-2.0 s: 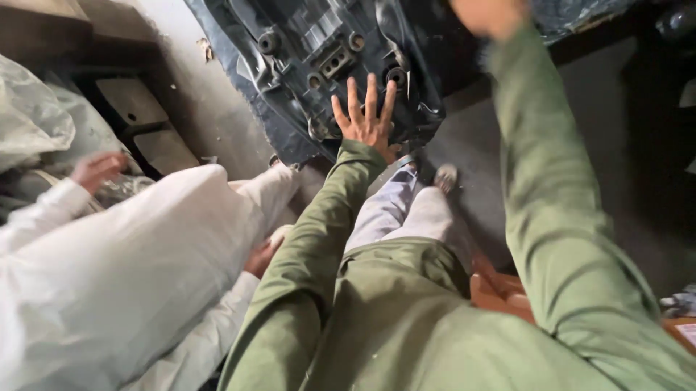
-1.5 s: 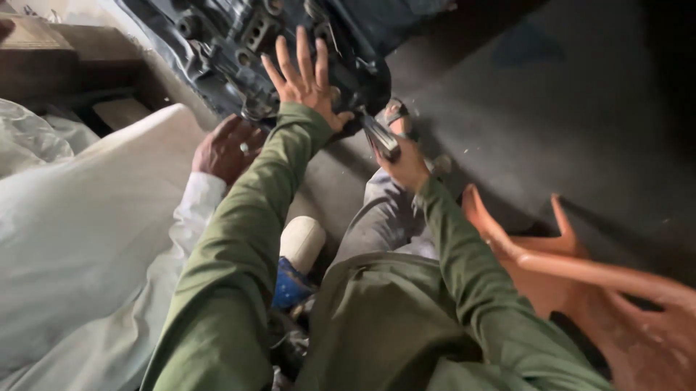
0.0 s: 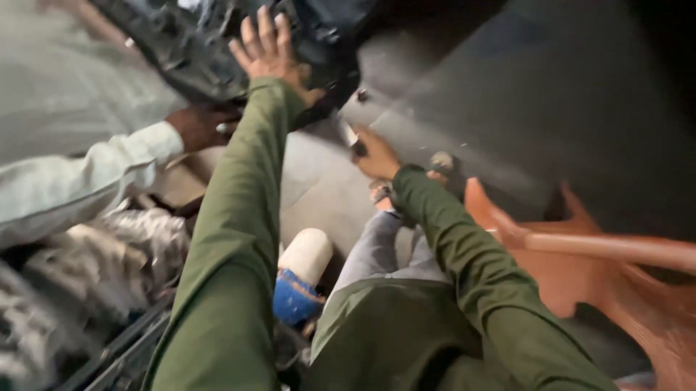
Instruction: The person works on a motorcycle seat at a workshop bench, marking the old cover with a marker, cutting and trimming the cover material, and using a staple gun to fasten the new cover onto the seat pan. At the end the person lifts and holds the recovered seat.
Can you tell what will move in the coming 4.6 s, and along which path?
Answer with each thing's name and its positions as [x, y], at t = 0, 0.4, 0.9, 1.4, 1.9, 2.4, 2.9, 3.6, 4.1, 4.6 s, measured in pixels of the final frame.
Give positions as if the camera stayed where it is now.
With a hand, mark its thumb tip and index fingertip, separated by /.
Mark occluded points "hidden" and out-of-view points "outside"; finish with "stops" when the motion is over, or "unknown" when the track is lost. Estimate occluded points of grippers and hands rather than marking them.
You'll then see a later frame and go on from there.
black motorcycle seat: [245, 38] [201, 8] [174, 41] [208, 77] [227, 60] [241, 62] [204, 97] [243, 34] [244, 25] [250, 32]
metal staple gun with red trim: [348, 133] [393, 161] [271, 51] [251, 23] [193, 15] [190, 75] [213, 84] outside outside outside
left hand: [322, 92]/[280, 18] [308, 85]/[268, 15] [268, 118]/[226, 93] [273, 79]/[275, 89] [295, 66]/[294, 73] [298, 61]/[293, 66] [245, 113]/[215, 132] [257, 122]/[265, 106] [239, 104]/[253, 87] [234, 113]/[257, 98]
right hand: [355, 156]/[354, 133] [402, 182]/[404, 171] [379, 89]/[381, 67] [369, 16]/outside [346, 20]/[337, 8] [316, 35]/[328, 15] [338, 41]/[341, 14] outside outside outside

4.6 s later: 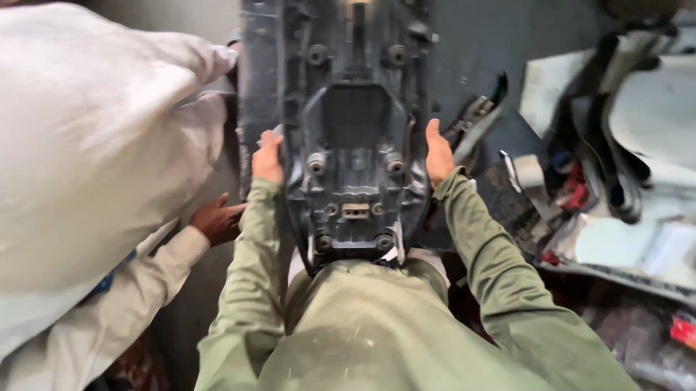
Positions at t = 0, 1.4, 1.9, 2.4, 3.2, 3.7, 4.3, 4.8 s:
black motorcycle seat: [353, 114] outside [406, 87] [395, 108] [406, 111] [403, 97] [411, 71] [410, 66]
metal staple gun with red trim: [419, 163] [419, 163] [419, 163] [419, 163] [419, 163] [419, 163] [419, 163] [446, 119]
left hand: [267, 133]/[293, 135] [206, 77]/[274, 33] [290, 169]/[295, 152] [326, 188]/[331, 184] [360, 180]/[349, 185] [352, 187]/[348, 185] [362, 186]/[355, 180] [351, 184]/[346, 187]
right hand: [440, 124]/[421, 131] [512, 50]/[474, 55] unknown

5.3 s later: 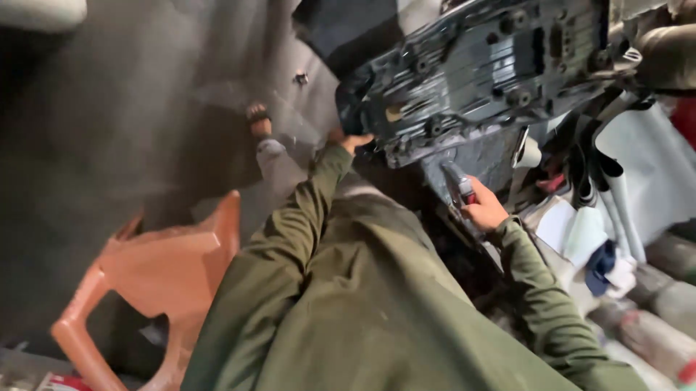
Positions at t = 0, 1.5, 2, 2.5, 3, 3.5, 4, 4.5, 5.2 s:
black motorcycle seat: [478, 74] [425, 77] [434, 73] [405, 87] [383, 94] [387, 100] [415, 80] [469, 87] [463, 74]
metal staple gun with red trim: [459, 187] [392, 203] [376, 241] [339, 180] [329, 164] [333, 157] [373, 189] [480, 191] [514, 99]
left hand: [370, 136]/[363, 124] [349, 138]/[329, 118] [339, 143]/[322, 115] [329, 149]/[321, 131] [330, 147]/[316, 133] [329, 145]/[311, 128] [334, 141]/[317, 121] [343, 75]/[332, 69] [392, 44]/[394, 41]
right hand: [459, 202]/[455, 180] [405, 222]/[401, 200] [366, 251]/[374, 244] [326, 202]/[334, 187] [321, 182]/[330, 175] [320, 168]/[331, 169] [341, 205]/[355, 193] [435, 191]/[443, 189] [439, 144]/[437, 133]

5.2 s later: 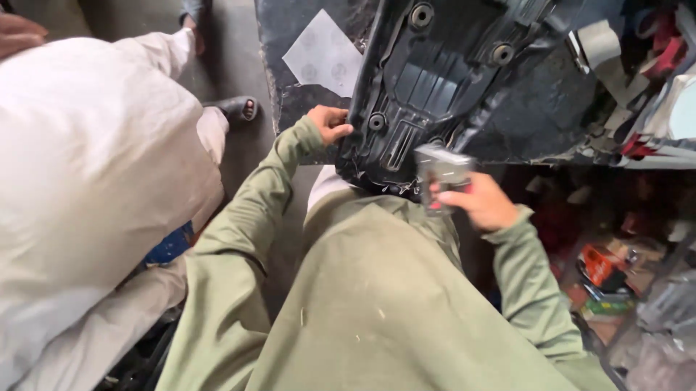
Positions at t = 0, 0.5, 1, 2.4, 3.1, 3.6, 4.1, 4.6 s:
black motorcycle seat: [446, 71] [455, 65] [479, 66] [418, 63] [434, 43] [427, 49] [433, 27] outside
metal staple gun with red trim: [440, 176] [357, 154] [357, 160] [515, 143] [507, 18] [520, 55] [560, 86] hidden
left hand: [350, 129]/[354, 118] [349, 132]/[344, 119] [351, 135]/[355, 124] [333, 87]/[334, 94] [363, 58]/[350, 46] [359, 52]/[347, 44] [347, 31]/[350, 36] outside
right hand: [444, 195]/[437, 182] [370, 173]/[373, 157] [368, 172]/[373, 157] [507, 172]/[524, 155] [519, 41]/[528, 34] [532, 85]/[539, 62] [523, 118]/[550, 100] outside

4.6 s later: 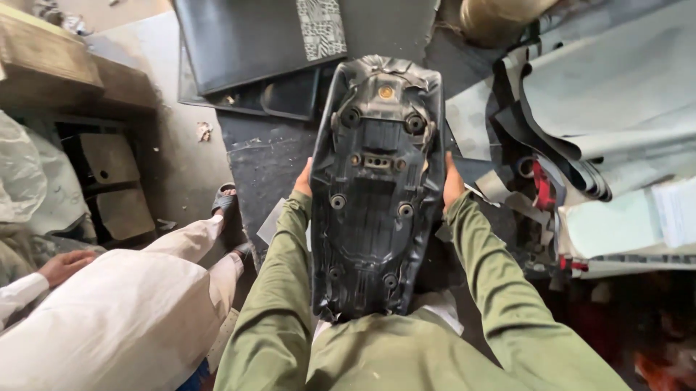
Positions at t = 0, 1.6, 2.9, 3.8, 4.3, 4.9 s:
black motorcycle seat: [377, 185] [350, 209] [395, 192] [376, 189] [380, 190] [392, 183]
left hand: [310, 158]/[330, 162] [374, 278]/[370, 247] [306, 242]/[298, 255] [312, 244]/[316, 256] [341, 253]/[322, 241] [337, 251]/[326, 255]
right hand: [449, 156]/[427, 162] [314, 272]/[304, 256] [454, 106]/[456, 86] [330, 282]/[309, 256] [310, 250]/[311, 248] [305, 248]/[320, 242]

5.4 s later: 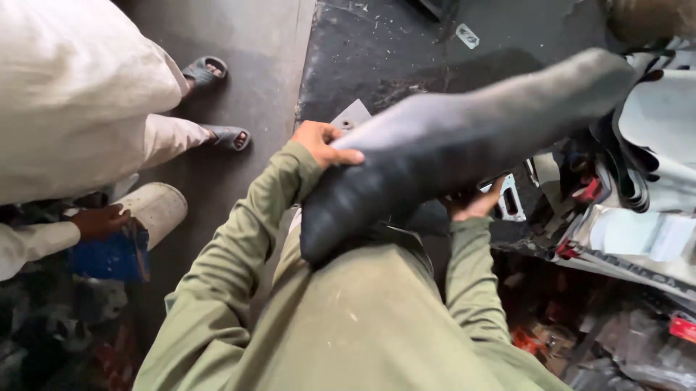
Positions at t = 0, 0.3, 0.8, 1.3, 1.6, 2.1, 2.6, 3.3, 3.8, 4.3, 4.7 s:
black motorcycle seat: [462, 141] [495, 125] [444, 137] [425, 141] [418, 143] [414, 134] [419, 140] [460, 119] [445, 101] [434, 85] [406, 75]
metal staple gun with red trim: [507, 199] [507, 199] [522, 184] [445, 216] [443, 218] [443, 218] [454, 226] [470, 252] [484, 226] [451, 185] [419, 172]
left hand: [359, 161]/[347, 150] [396, 226]/[385, 208] [385, 222]/[388, 216] [387, 220]/[388, 215] [386, 219]/[388, 213] [382, 221]/[385, 212] [379, 221]/[383, 213] [386, 221]/[387, 206] [345, 97]/[335, 85] [333, 72]/[321, 64] [336, 71]/[320, 60]
right hand: [491, 155]/[510, 150] [486, 151]/[499, 148] [502, 202]/[529, 189] [446, 217]/[450, 228] [442, 227]/[447, 234] [439, 230]/[446, 233] [456, 241]/[445, 226] [470, 273]/[475, 256] [486, 244]/[493, 229] [469, 203]/[455, 178] [421, 181]/[430, 183]

